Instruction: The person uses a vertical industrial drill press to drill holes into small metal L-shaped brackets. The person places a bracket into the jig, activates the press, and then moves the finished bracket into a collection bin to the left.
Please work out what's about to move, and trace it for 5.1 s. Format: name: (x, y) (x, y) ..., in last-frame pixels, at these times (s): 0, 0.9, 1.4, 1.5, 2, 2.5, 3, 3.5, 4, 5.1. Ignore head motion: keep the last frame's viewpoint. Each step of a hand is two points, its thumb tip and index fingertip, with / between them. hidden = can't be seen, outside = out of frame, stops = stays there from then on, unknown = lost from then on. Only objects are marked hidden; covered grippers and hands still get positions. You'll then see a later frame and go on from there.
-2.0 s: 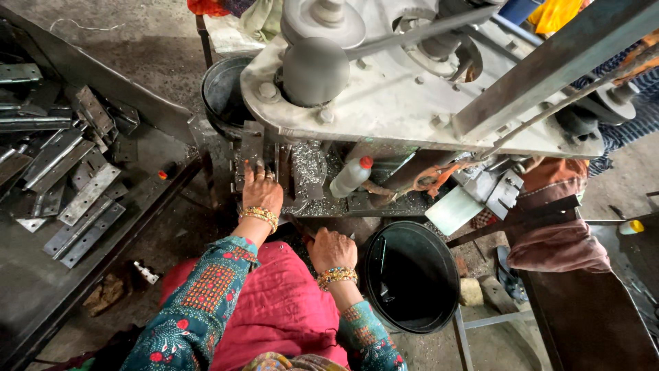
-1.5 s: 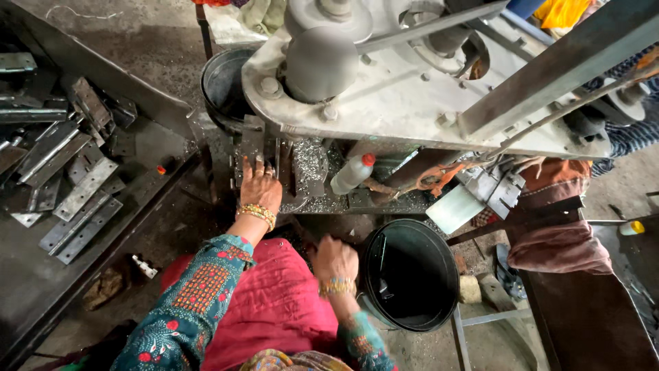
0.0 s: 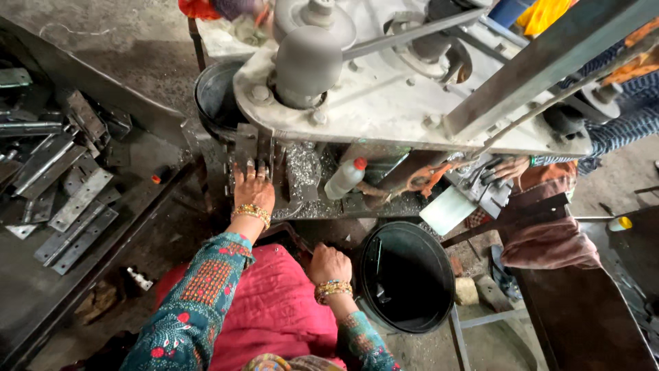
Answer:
steel hinge with holes: (257, 159) (257, 158) (258, 159) (258, 158) (257, 157) (257, 157) (258, 158) (254, 159) (256, 155) (256, 145)
left hand: (268, 184)/(265, 175) (269, 184)/(266, 171) (267, 185)/(265, 176) (268, 183)/(265, 175) (267, 184)/(263, 174) (269, 183)/(265, 173) (269, 184)/(264, 176) (266, 184)/(261, 176) (266, 181)/(264, 174) (268, 164)/(270, 147)
right hand: (301, 254)/(320, 259) (301, 252)/(319, 257) (301, 253)/(317, 258) (302, 252)/(319, 263) (300, 257)/(318, 263) (300, 255)/(318, 260) (299, 257)/(317, 262) (297, 254)/(315, 259) (299, 251)/(317, 256) (304, 238)/(319, 243)

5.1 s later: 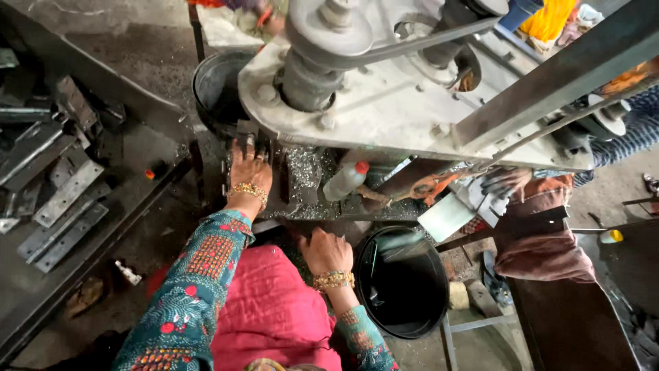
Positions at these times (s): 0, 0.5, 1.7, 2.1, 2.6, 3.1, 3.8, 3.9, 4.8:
steel hinge with holes: (254, 144) (256, 140) (265, 159) (266, 183) (256, 181) (256, 176) (257, 172) stops
drill press feed lever: (295, 233) (296, 247) (299, 230) (299, 233) stops
left hand: (266, 165)/(268, 146) (268, 164)/(267, 148) (271, 176)/(261, 158) (277, 205)/(277, 184) (263, 204)/(262, 182) (267, 202)/(265, 184) (266, 197)/(264, 186) stops
right hand: (303, 242)/(318, 247) (305, 255)/(315, 262) (303, 235)/(319, 234) (302, 237)/(319, 239) (302, 239)/(318, 238) (302, 239)/(319, 243) (302, 241)/(318, 245) stops

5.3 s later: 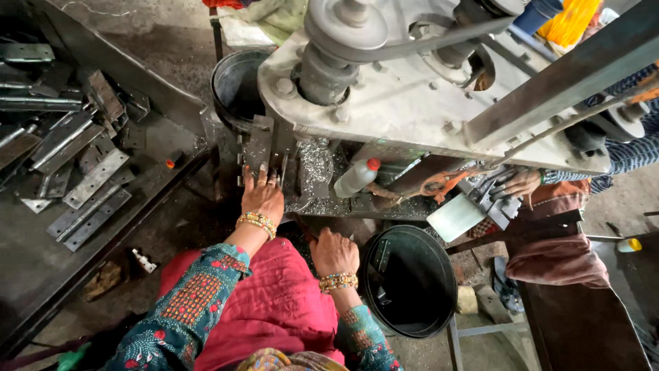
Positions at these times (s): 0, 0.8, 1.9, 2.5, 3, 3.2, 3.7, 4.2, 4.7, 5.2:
steel hinge with holes: (270, 166) (270, 157) (271, 146) (269, 142) (270, 138) (270, 136) hidden hidden hidden hidden
steel hinge with holes: (90, 216) (90, 216) (90, 216) (90, 216) (90, 216) (90, 216) (90, 216) (109, 197) (96, 197) (89, 206)
shiny folded steel hinge: (96, 179) (96, 179) (96, 179) (96, 179) (96, 179) (96, 179) (96, 179) (98, 175) (88, 168) (86, 184)
drill press feed lever: (306, 230) (308, 241) (303, 232) (302, 228) (304, 248) (308, 233) (301, 215) stops
left hand: (277, 192)/(276, 177) (281, 183)/(275, 172) (280, 164)/(275, 157) (278, 160)/(275, 149) (278, 158)/(279, 140) (282, 159)/(284, 142) (188, 190)/(181, 162) (121, 218)/(81, 201) (114, 217)/(76, 195) (109, 223)/(57, 212)
right hand: (313, 240)/(326, 244) (315, 252)/(327, 255) (309, 239)/(323, 244) (307, 235)/(323, 242) (308, 260)/(319, 265) (312, 243)/(326, 231) (313, 212)/(329, 217) stops

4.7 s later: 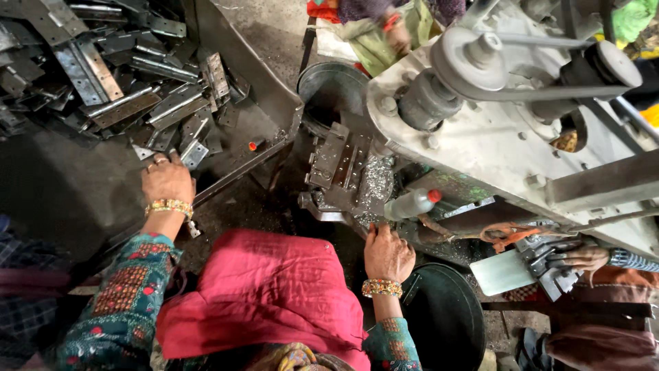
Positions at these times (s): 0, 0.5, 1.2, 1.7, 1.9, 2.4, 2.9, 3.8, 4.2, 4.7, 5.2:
steel hinge with holes: (188, 160) (182, 166) (232, 171) (339, 176) (344, 188) (339, 192) (339, 202) (340, 180) (342, 175) (345, 165) (347, 165)
drill press feed lever: (356, 226) (357, 227) (359, 227) (360, 229) (359, 227) (361, 227) (362, 228) (354, 250) (350, 255) (352, 251) (355, 248)
left hand: (192, 180)/(169, 153) (187, 185)/(152, 163) (232, 192)/(210, 169) (335, 192)/(334, 172) (336, 208)/(333, 198) (342, 223)/(339, 192) (335, 239)/(328, 237) (339, 205)/(338, 192) (339, 199)/(339, 184) (343, 189)/(338, 178) (342, 189)/(338, 180)
right hand: (373, 225)/(382, 232) (372, 227)/(382, 236) (372, 227)/(380, 237) (372, 228)/(381, 236) (371, 228)/(380, 236) (370, 229)/(380, 237) (370, 231)/(379, 240) (357, 263)/(367, 270) (351, 270)/(362, 280) (357, 264)/(366, 276) (362, 255)/(371, 274)

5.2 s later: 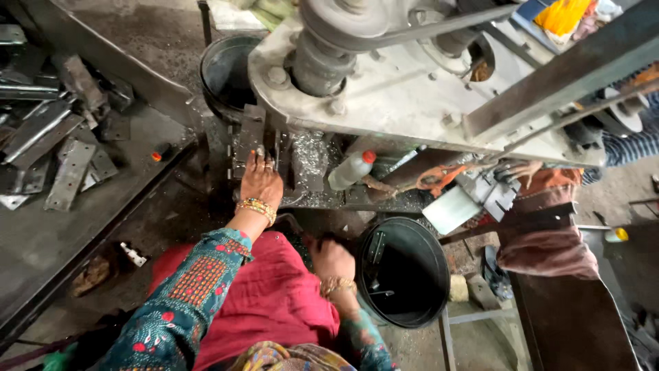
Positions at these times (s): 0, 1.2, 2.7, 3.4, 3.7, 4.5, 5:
steel hinge with holes: (267, 153) (261, 150) (271, 181) (262, 171) (264, 164) (259, 172) (260, 158)
drill press feed lever: (302, 233) (298, 247) (294, 220) (294, 217) (294, 222) (297, 242) (301, 233)
left hand: (273, 178)/(268, 169) (276, 171)/(271, 159) (272, 186)/(277, 175) (269, 192)/(269, 173) (274, 183)/(271, 172) (267, 186)/(267, 172) (270, 179)/(268, 166)
right hand: (310, 238)/(325, 254) (303, 252)/(314, 260) (295, 222)/(315, 231) (298, 220)/(317, 232) (298, 227)/(318, 238) (304, 251)/(317, 262) (304, 239)/(320, 250)

